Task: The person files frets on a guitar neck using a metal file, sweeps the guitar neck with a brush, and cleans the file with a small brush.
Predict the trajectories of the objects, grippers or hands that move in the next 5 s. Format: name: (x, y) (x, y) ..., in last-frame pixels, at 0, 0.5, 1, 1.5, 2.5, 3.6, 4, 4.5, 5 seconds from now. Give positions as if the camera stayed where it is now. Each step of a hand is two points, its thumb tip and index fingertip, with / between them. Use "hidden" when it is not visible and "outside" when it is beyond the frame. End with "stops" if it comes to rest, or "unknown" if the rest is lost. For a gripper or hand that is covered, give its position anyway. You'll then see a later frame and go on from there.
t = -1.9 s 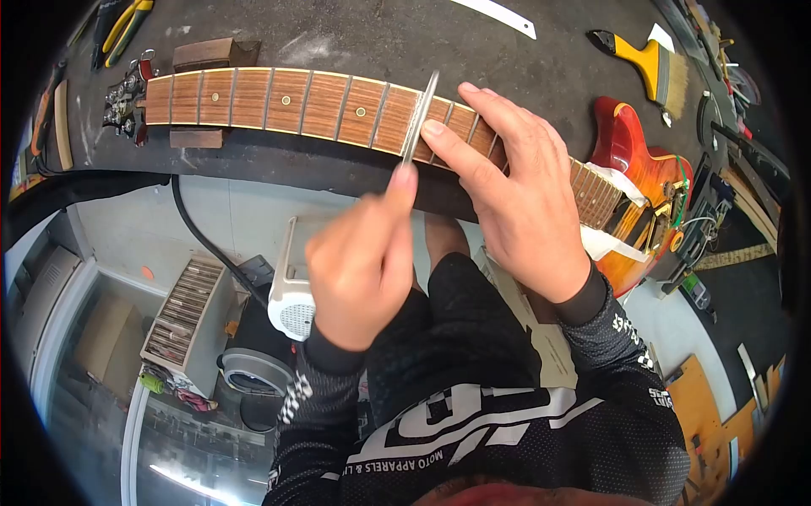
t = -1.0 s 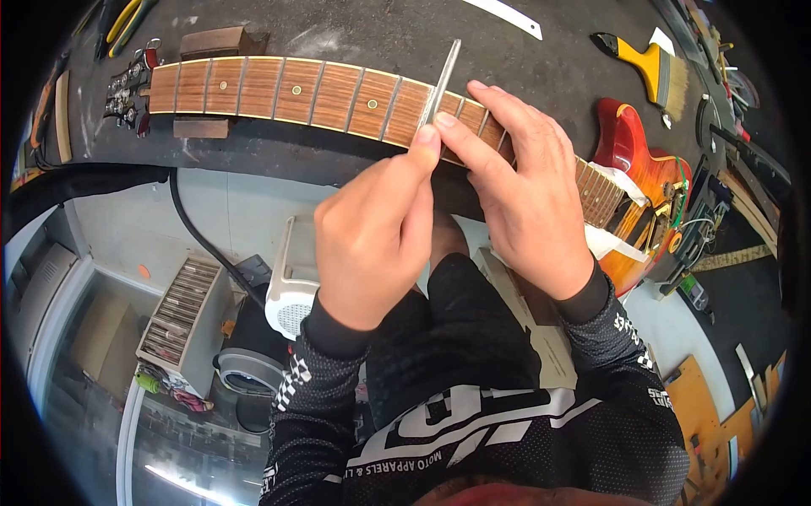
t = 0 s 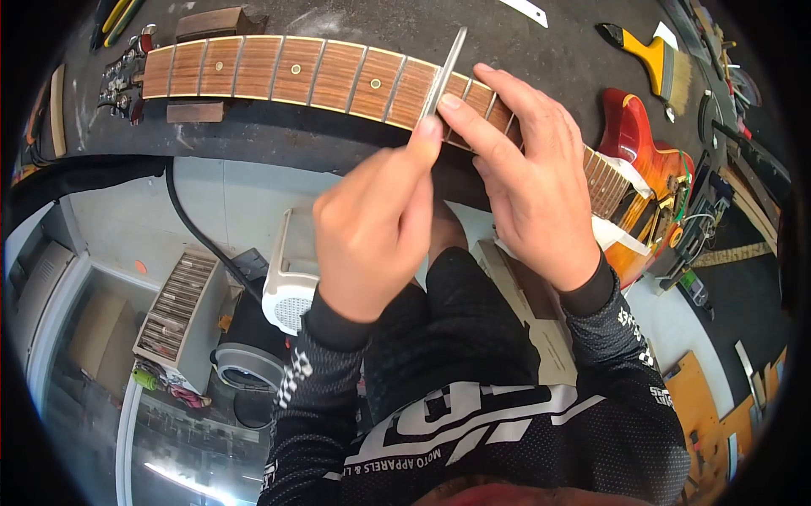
thin metal file: (446, 72) (421, 137) (444, 80) (424, 124) (434, 100) (409, 172) (434, 104) (404, 180) (446, 72)
left hand: (412, 170)/(436, 116) (395, 211)/(416, 167) (408, 178)/(428, 131) (398, 203)/(418, 168) (396, 205)/(418, 151) (376, 245)/(394, 215) (392, 211)/(413, 160) (378, 251)/(392, 223) (408, 183)/(429, 126)

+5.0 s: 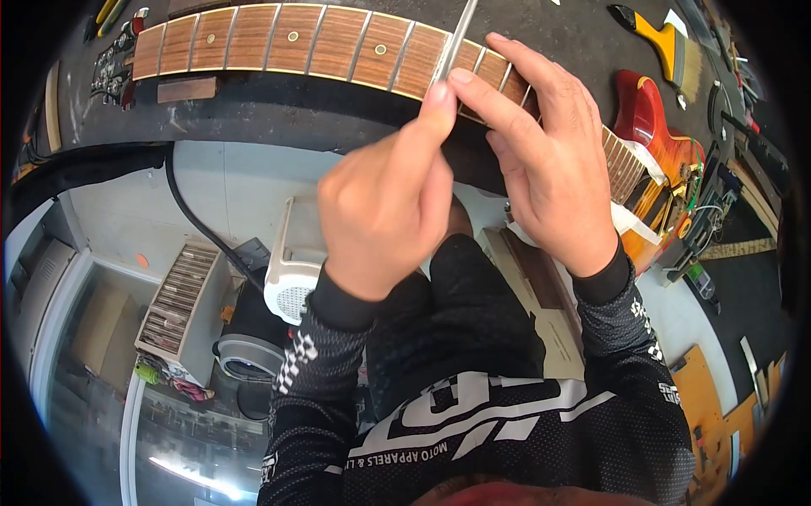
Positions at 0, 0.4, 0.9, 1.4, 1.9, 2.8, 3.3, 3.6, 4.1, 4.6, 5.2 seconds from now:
thin metal file: (457, 40) (457, 43) (424, 124) (458, 35) (307, 373) hidden hidden hidden (218, 54) hidden hidden
left hand: (416, 159)/(441, 96) (412, 168)/(436, 102) (398, 211)/(416, 158) (428, 157)/(447, 94) (344, 454)/(340, 378) (64, 228)/(69, 191) (45, 229)/(55, 190) (65, 288)/(69, 246) (254, 444)/(231, 347) unknown
right hand: (513, 135)/(458, 80) (512, 135)/(455, 79) (512, 137)/(460, 75) (506, 138)/(462, 68) (401, 441)/(363, 419) (34, 256)/(53, 267) unknown

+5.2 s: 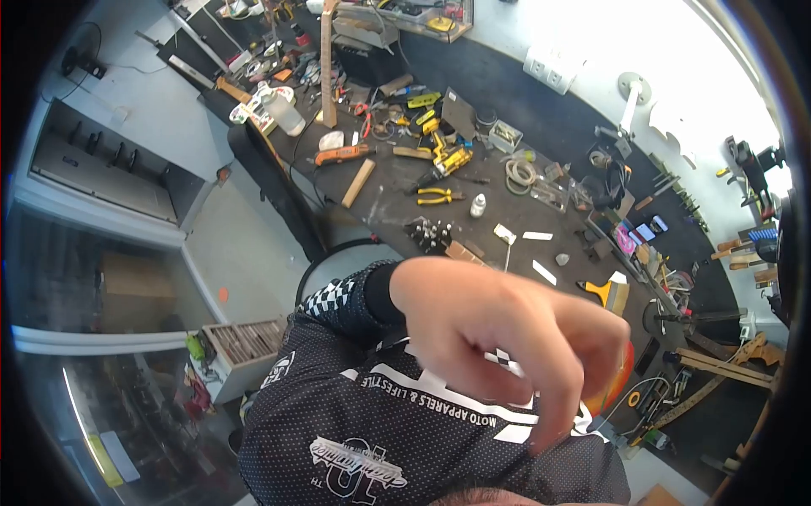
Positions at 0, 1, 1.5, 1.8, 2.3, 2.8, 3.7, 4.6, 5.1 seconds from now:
thin metal file: (507, 258) (482, 247) (471, 237) (487, 225) (497, 248) (525, 310) (527, 349) (536, 356) (542, 353)
small black brush: hidden hidden hidden (397, 1) (451, 220) (490, 319) (507, 336) (522, 339) (527, 351)
left hand: (544, 392)/(548, 441) outside outside outside (429, 234)/(442, 229) (481, 325)/(477, 323) (493, 349)/(490, 349) (497, 353)/(513, 340) (502, 360)/(518, 351)
right hand: (497, 289)/(496, 296) (467, 264)/(464, 273) (459, 254)/(456, 262) (472, 244)/(466, 252) (497, 277)/(488, 283) (526, 341)/(518, 346) (531, 372)/(522, 377) (541, 381)/(531, 386) (545, 377)/(535, 382)

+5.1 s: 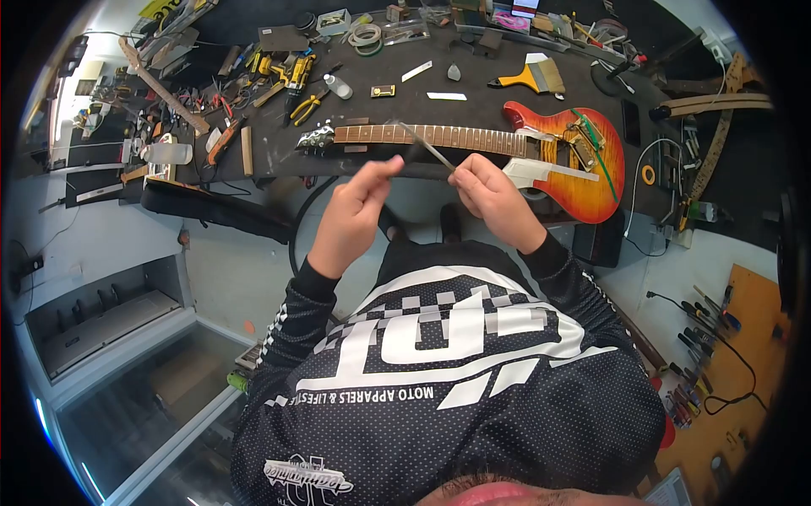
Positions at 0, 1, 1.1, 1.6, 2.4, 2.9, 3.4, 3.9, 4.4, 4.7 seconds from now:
thin metal file: (430, 148) (434, 134) (436, 136) (436, 145) (420, 141) (413, 141) (427, 129) (418, 140) (426, 136) (433, 131)
small black brush: (405, 157) (417, 147) (416, 139) (404, 136) (400, 164) (359, 128) (416, 160) (378, 133) (393, 136) (395, 129)
left hand: (382, 183)/(395, 163) (392, 172)/(408, 148) (397, 166)/(412, 142) (388, 167)/(404, 147) (372, 193)/(387, 168) (338, 160)/(347, 135) (384, 183)/(405, 164) (357, 168)/(365, 143) (375, 172)/(390, 146) (376, 160)/(389, 135)
right hand: (456, 172)/(453, 185) (462, 161)/(462, 174) (461, 161)/(461, 174) (463, 166)/(459, 179) (450, 170)/(450, 178) (450, 164)/(457, 162) (461, 157)/(467, 158) (452, 161)/(460, 163) (456, 156)/(464, 155) (461, 152)/(471, 151)

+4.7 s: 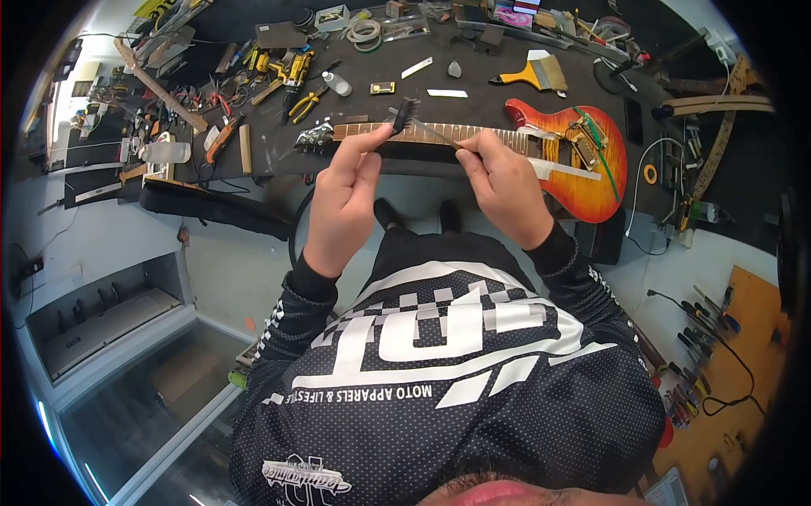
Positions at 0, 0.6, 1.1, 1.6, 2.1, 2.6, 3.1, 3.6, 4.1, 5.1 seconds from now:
thin metal file: (435, 133) (436, 135) (465, 131) (472, 155) (455, 99) (384, 124) (369, 159) (346, 189) (389, 148) hidden
small black brush: (395, 128) (417, 139) (412, 161) (382, 140) (373, 66) (373, 66) (373, 66) (373, 66) (373, 66) hidden
yellow paintbrush: (530, 75) (530, 75) (530, 75) (530, 75) (530, 75) (520, 76) (453, 85) (436, 92) (452, 123) (532, 62)
left hand: (375, 163)/(389, 138) (397, 167)/(414, 148) (401, 180)/(407, 168) (373, 147)/(372, 142) (437, 132)/(446, 121) (388, 154)/(390, 151) (383, 189)/(384, 184) (356, 208)/(369, 210) (434, 165)/(413, 162) (291, 357)/(297, 358)
right hand: (463, 154)/(473, 153) (466, 157)/(472, 155) (493, 158)/(497, 157) (486, 176)/(484, 182) (444, 119)/(444, 124) (527, 76)/(521, 68) (444, 86)/(448, 76) (429, 86)/(434, 79) (454, 103)/(455, 104) (542, 66)/(537, 60)

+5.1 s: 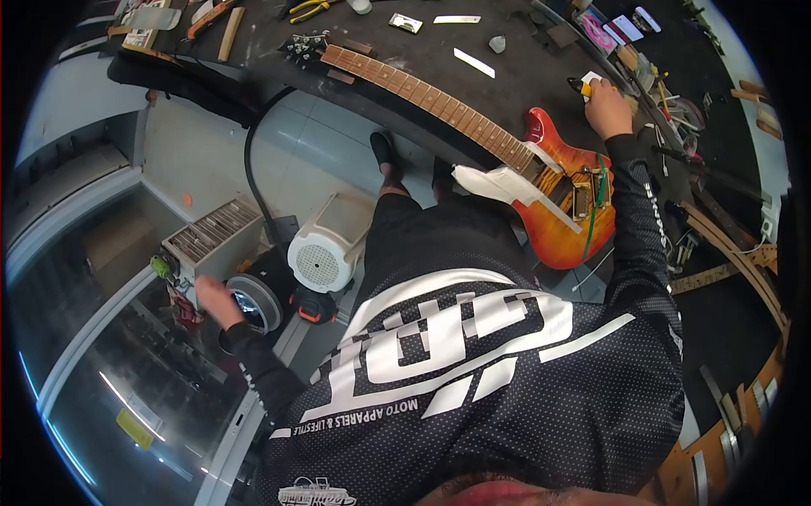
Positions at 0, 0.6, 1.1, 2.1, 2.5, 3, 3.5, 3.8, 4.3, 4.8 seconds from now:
thin metal file: hidden (408, 111) (427, 132) (435, 93) (436, 100) (436, 102) (427, 118) (435, 104) (418, 133) (428, 117)
left hand: (205, 278)/(211, 280) (386, 132)/(402, 137) (407, 151)/(417, 155) (418, 121)/(419, 107) (420, 127)/(423, 116) (420, 131)/(425, 120) (409, 142)/(414, 134) (415, 134)/(423, 120) (400, 155)/(406, 146) (410, 142)/(418, 129)
right hand: (595, 99)/(595, 89) (457, 108)/(454, 102) (435, 118)/(425, 122) (449, 122)/(452, 104) stops

